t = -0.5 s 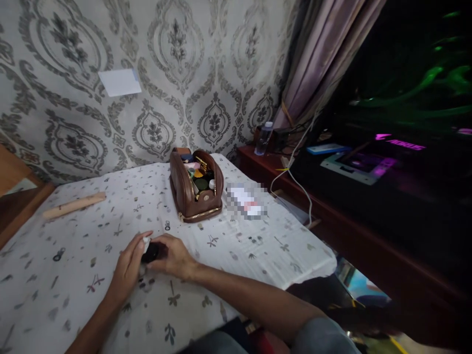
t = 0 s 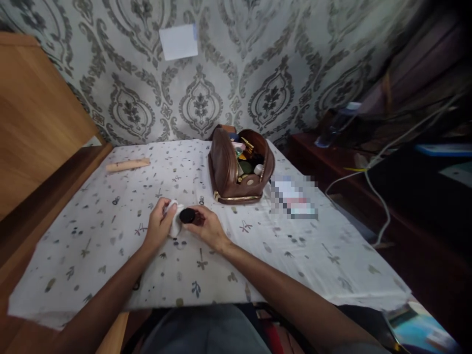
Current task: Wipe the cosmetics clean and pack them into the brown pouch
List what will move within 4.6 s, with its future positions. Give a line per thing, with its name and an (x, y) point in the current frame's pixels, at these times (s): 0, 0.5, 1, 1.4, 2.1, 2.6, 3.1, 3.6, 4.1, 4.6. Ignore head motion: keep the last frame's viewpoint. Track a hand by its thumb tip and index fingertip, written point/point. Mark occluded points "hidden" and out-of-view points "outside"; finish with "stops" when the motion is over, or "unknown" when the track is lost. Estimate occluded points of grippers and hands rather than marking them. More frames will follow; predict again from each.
small round jar with black lid: (187, 215) (188, 216) (197, 221) (191, 218) (196, 224) (190, 216) (196, 210) (198, 220) (188, 214) (191, 209)
crumpled white wipe: (176, 219) (178, 216) (193, 219) (187, 218) (187, 219) (180, 219) (184, 216) (188, 224) (180, 219) (180, 214)
left hand: (176, 204)/(176, 207) (170, 204)/(177, 213) (188, 221)/(195, 214) (188, 221)/(188, 220) (189, 224)/(197, 217) (190, 219)/(185, 208) (186, 221)/(187, 209) (176, 223)/(195, 216) (183, 219)/(187, 215) (177, 217)/(184, 206)
right hand: (182, 226)/(185, 212) (182, 226)/(184, 215) (183, 232)/(193, 199) (183, 233)/(190, 202) (182, 234)/(190, 226) (185, 228)/(191, 215) (190, 218)/(196, 207) (192, 226)/(192, 211) (185, 225)/(188, 201) (186, 217)/(190, 205)

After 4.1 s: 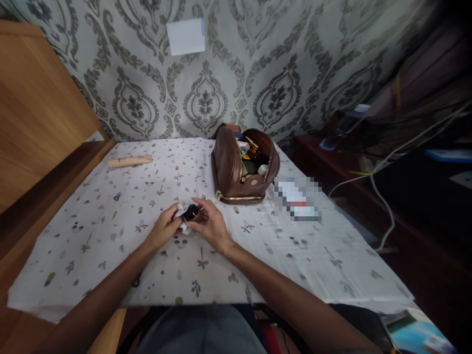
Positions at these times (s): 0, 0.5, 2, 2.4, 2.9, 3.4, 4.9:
small round jar with black lid: (190, 212) (194, 207) (197, 209) (194, 211) (206, 215) (272, 194) hidden
crumpled white wipe: (181, 217) (181, 212) (184, 223) (184, 225) (187, 229) hidden hidden
left hand: (185, 218)/(189, 213) (179, 215)/(186, 204) (186, 217)/(184, 214) (189, 217)/(186, 216) (188, 218)/(186, 222) (226, 192)/(252, 179) (226, 186)/(250, 169)
right hand: (186, 223)/(190, 199) (188, 216)/(192, 204) (191, 216)/(196, 204) (189, 219)/(195, 207) (200, 225)/(202, 206) (269, 202)/(269, 180) unknown

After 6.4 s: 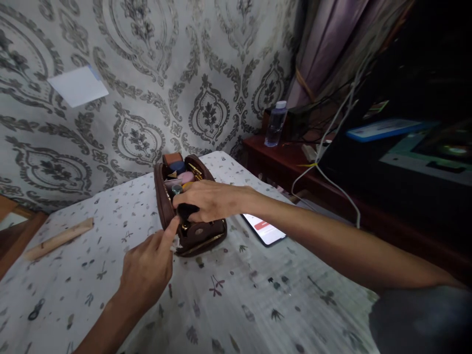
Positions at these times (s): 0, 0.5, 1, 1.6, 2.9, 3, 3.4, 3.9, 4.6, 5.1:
small round jar with black lid: (187, 210) (188, 209) (180, 203) (190, 204) hidden hidden hidden (199, 210) (197, 205) (193, 208)
peach cosmetic tube: (60, 239) (60, 239) (60, 239) (60, 239) (60, 239) (60, 239) (60, 239) (60, 239) (60, 239) (67, 250)
left hand: (160, 243)/(177, 218) (160, 239)/(175, 223) (157, 243)/(176, 222) (157, 245)/(178, 221) (160, 246)/(179, 219) (160, 245)/(178, 217) (161, 244)/(178, 215) (161, 246)/(179, 213) (149, 258)/(168, 231) unknown
right hand: (191, 215)/(182, 215) (193, 214)/(182, 213) (184, 213)/(173, 200) (191, 212)/(184, 205) (181, 206)/(185, 212) (180, 204)/(184, 211) (183, 200)/(190, 207) (201, 220)/(194, 217) (194, 218)/(182, 204) (173, 296)/(155, 304)

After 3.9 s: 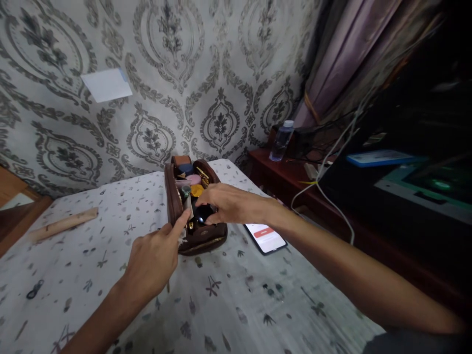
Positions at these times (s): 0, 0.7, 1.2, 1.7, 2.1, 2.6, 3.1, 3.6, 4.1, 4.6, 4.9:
crumpled white wipe: hidden hidden hidden (58, 265) (68, 268) (85, 272) hidden hidden hidden hidden hidden
peach cosmetic tube: (65, 224) (65, 224) (67, 237) (70, 249) (100, 271) (108, 274) (114, 297) (102, 299) (112, 299) (111, 298) (97, 304)
left hand: (166, 241)/(186, 212) (154, 250)/(174, 228) unknown
right hand: (207, 220)/(200, 217) (201, 217)/(191, 204) (180, 284)/(165, 288) (143, 333)/(137, 318) outside/(118, 316) (133, 286)/(126, 256) (133, 311)/(128, 293) (134, 312)/(134, 306) (134, 313)/(133, 306) (131, 316)/(130, 302) (133, 318)/(131, 306)

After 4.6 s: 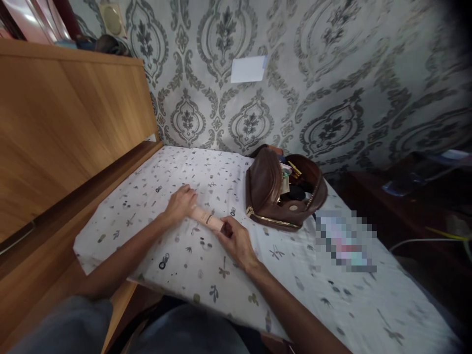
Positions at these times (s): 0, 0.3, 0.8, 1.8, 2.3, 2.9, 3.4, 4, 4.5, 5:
crumpled white wipe: hidden hidden hidden (181, 202) (195, 196) (213, 187) (208, 188) (202, 189) (207, 211) (190, 206)
peach cosmetic tube: (204, 216) (195, 215) (202, 220) (207, 220) (203, 214) (214, 223) (213, 220) (212, 220) (214, 222) (210, 220)
left hand: (197, 196)/(196, 202) (217, 212)/(215, 218) (192, 193)/(191, 202) (184, 188)/(181, 200) (225, 213)/(222, 219) (216, 186)/(214, 198) (216, 209)/(212, 215) (194, 170)/(200, 185) (203, 211)/(203, 214) (189, 205)/(196, 203)

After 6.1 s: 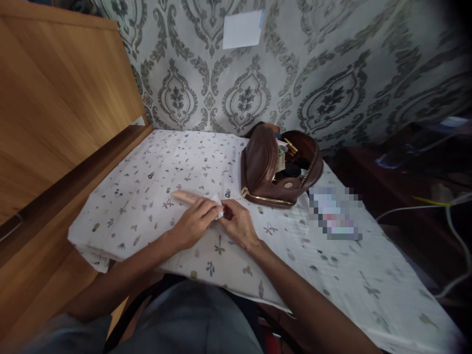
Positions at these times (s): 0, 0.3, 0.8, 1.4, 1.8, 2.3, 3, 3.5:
crumpled white wipe: (219, 209) (178, 192) (203, 199) (205, 199) (207, 201) (178, 176) (167, 171) (209, 179)
peach cosmetic tube: (193, 200) (200, 202) (204, 202) (200, 201) (202, 198) (203, 195) (197, 193) (203, 188)
left hand: (209, 214)/(224, 208) (174, 192)/(184, 187) (196, 205)/(208, 198) (198, 205)/(211, 196) (205, 206)/(215, 194) (177, 175)/(179, 168) (172, 170)/(171, 169) (195, 176)/(202, 182)
right hand: (217, 213)/(215, 206) (214, 213)/(215, 205) (214, 209)/(216, 208) (217, 206)/(222, 214) (218, 204)/(217, 207) (220, 203)/(218, 209) (215, 209)/(212, 208) (218, 209)/(215, 207)

